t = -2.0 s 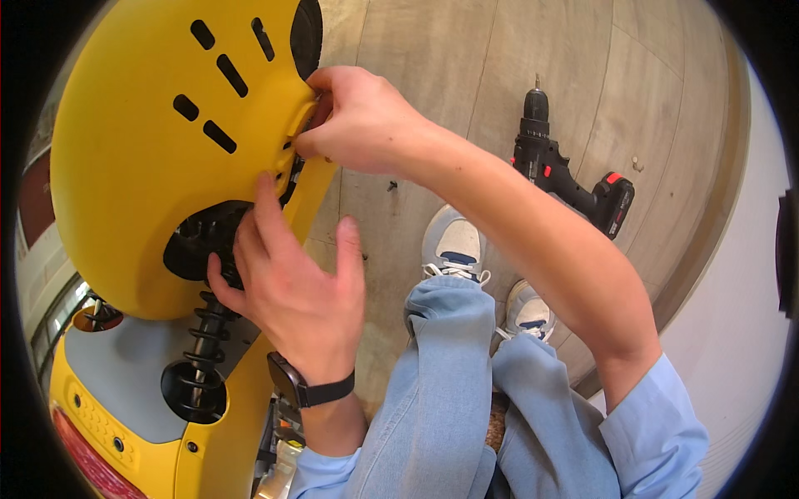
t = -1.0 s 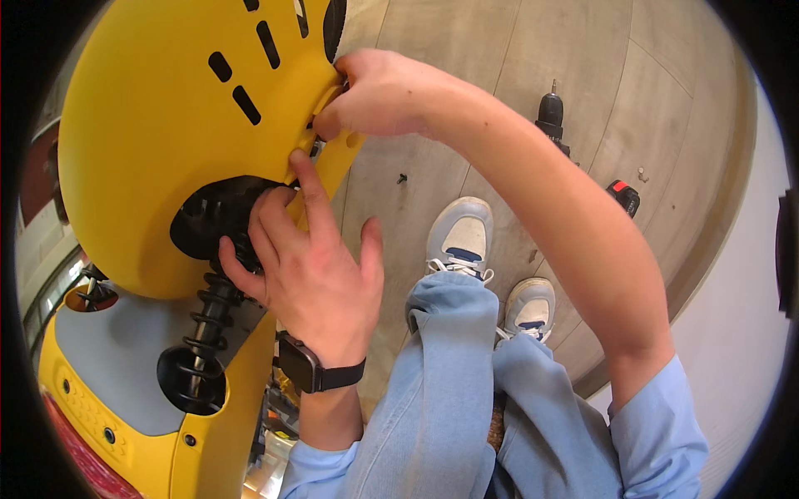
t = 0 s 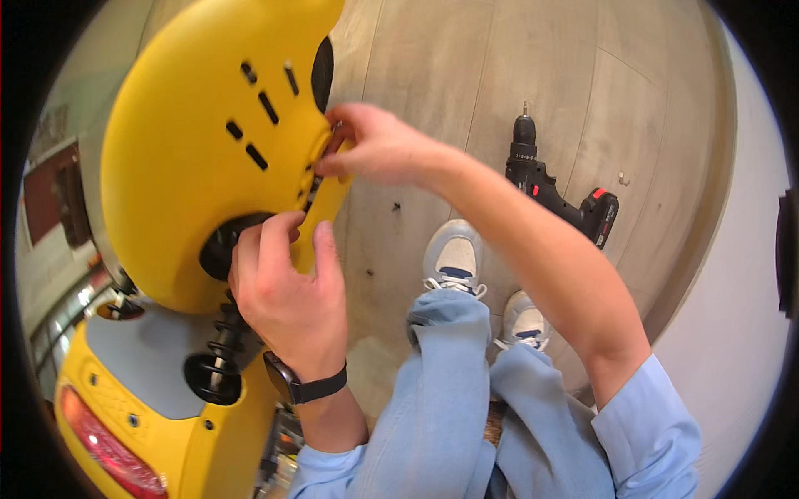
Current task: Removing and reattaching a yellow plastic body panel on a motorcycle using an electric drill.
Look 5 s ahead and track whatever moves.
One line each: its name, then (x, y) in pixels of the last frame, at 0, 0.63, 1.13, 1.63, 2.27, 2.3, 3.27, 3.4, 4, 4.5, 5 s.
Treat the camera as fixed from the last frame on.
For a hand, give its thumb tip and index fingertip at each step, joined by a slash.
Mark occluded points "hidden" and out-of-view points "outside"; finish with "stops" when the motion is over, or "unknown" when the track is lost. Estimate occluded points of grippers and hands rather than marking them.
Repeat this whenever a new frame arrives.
narrow yellow plastic side cover: (323, 212) (323, 212) (329, 206) (333, 196) (329, 201) (329, 201) (331, 205) (331, 204) (329, 198) stops
large yellow slotted fender: (210, 156) (198, 116) (195, 118) (203, 115) (220, 112) (220, 113) (228, 112) (228, 113) (224, 114) (220, 121) (219, 123)
left hand: (320, 233)/(291, 211) (243, 234)/(246, 222) (242, 188)/(222, 168) (265, 189)/(233, 165) (283, 190)/(234, 183) (282, 191)/(235, 184) (272, 201)/(256, 182) (261, 199)/(250, 184) (253, 192)/(241, 174) stops
right hand: (321, 170)/(319, 132) (300, 170)/(307, 135) (326, 182)/(335, 173) (365, 122)/(354, 118) (350, 151)/(350, 133) (354, 154)/(356, 136) (340, 178)/(346, 163) (341, 179)/(347, 165) (346, 178)/(344, 170) (344, 179)/(345, 170) (339, 173)/(342, 160)

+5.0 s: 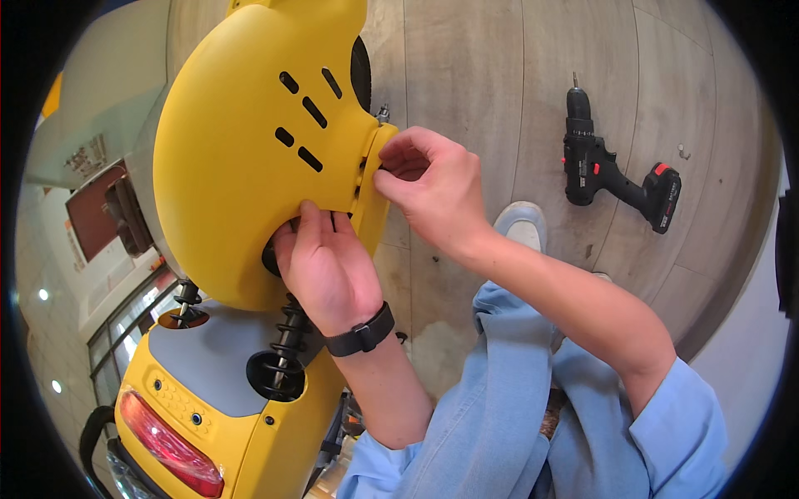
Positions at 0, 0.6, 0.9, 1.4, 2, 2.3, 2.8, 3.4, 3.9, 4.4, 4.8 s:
black and red cordless drill: (589, 170) (589, 170) (589, 170) (589, 170) (589, 170) (589, 170) (586, 193) (521, 215) (518, 222) stops
narrow yellow plastic side cover: (372, 202) (368, 198) (367, 196) (365, 199) (361, 214) (361, 222) stops
left hand: (303, 202)/(290, 179) (310, 202)/(288, 182) (310, 202)/(288, 186) (376, 251)/(357, 237) (378, 176)/(389, 152) (380, 175)/(386, 155) (377, 177)/(380, 157) (377, 179)/(387, 156) stops
right hand: (385, 171)/(387, 157) (393, 175)/(393, 157) (394, 172)/(395, 150) (390, 174)/(394, 155) (416, 165)/(413, 145) (612, 198)/(615, 158) (587, 203)/(591, 167) (516, 260)/(487, 233) (500, 256)/(503, 257) (498, 262)/(511, 224) (500, 264)/(498, 256)

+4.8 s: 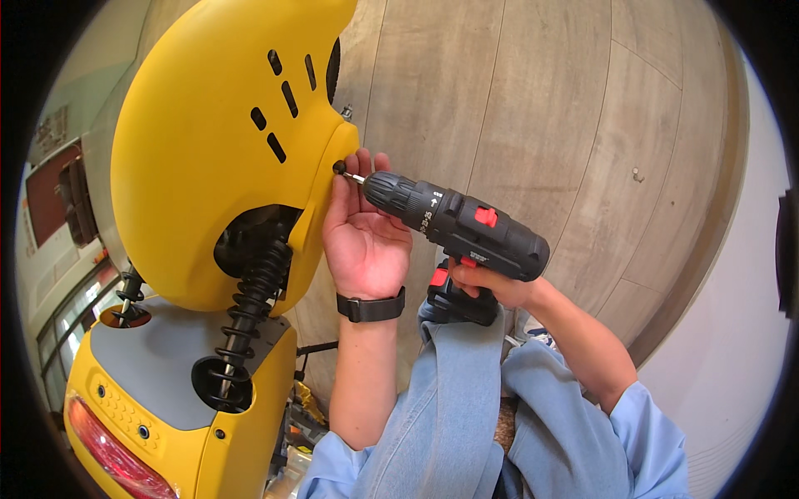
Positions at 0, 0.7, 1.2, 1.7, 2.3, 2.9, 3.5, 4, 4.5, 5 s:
black and red cordless drill: (471, 233) (470, 226) (466, 231) (465, 226) (468, 220) (470, 221) (471, 218) (466, 216) (462, 218) (459, 216)
left hand: (335, 182)/(349, 157) (334, 181)/(348, 156) (335, 179)/(349, 160) (345, 185)/(359, 171) (428, 209)/(442, 213) (422, 214)/(439, 216) (418, 211)/(433, 214) (326, 199)/(337, 165) (332, 200)/(330, 157) (334, 201)/(330, 157)
right hand: (453, 272)/(450, 265) (451, 260)/(456, 269) (447, 275)/(448, 265) (453, 268)/(439, 260) (466, 261)/(448, 258) (466, 264)/(444, 257) (463, 261)/(442, 255) stops

